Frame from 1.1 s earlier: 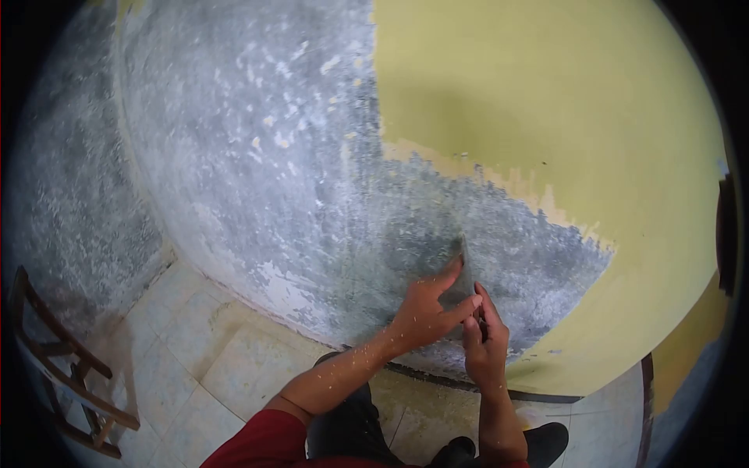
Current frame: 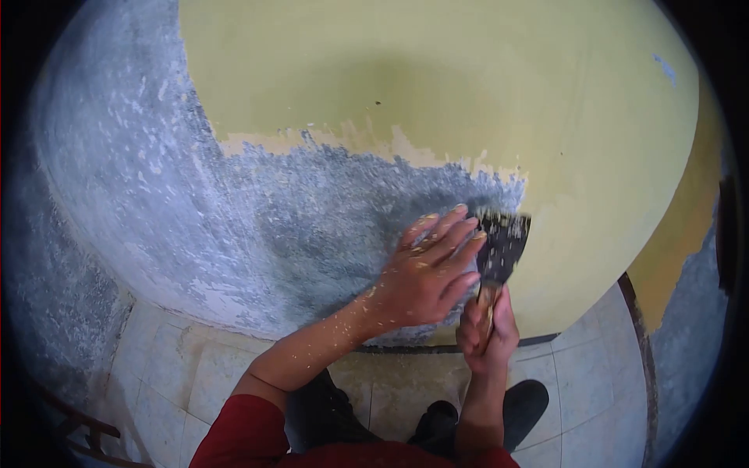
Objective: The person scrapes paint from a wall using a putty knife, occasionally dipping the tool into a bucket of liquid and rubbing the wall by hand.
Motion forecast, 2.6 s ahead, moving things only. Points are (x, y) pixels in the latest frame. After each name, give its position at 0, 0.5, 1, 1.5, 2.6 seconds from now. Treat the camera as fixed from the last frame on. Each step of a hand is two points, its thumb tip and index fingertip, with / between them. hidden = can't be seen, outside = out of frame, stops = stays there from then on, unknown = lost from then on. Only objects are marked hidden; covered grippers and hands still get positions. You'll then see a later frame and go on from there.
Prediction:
putty knife with dark blade and wooden handle: (497, 264) (508, 240) (505, 230) (500, 211) (499, 209)
left hand: (462, 270)/(471, 235) (509, 274)/(500, 224) (501, 264)/(495, 217) (497, 252)/(490, 206) (498, 253)/(491, 202)
right hand: (508, 299)/(485, 289) (526, 267)/(507, 257) (519, 256)/(502, 244) (520, 244)/(502, 230) (515, 239)/(495, 238)

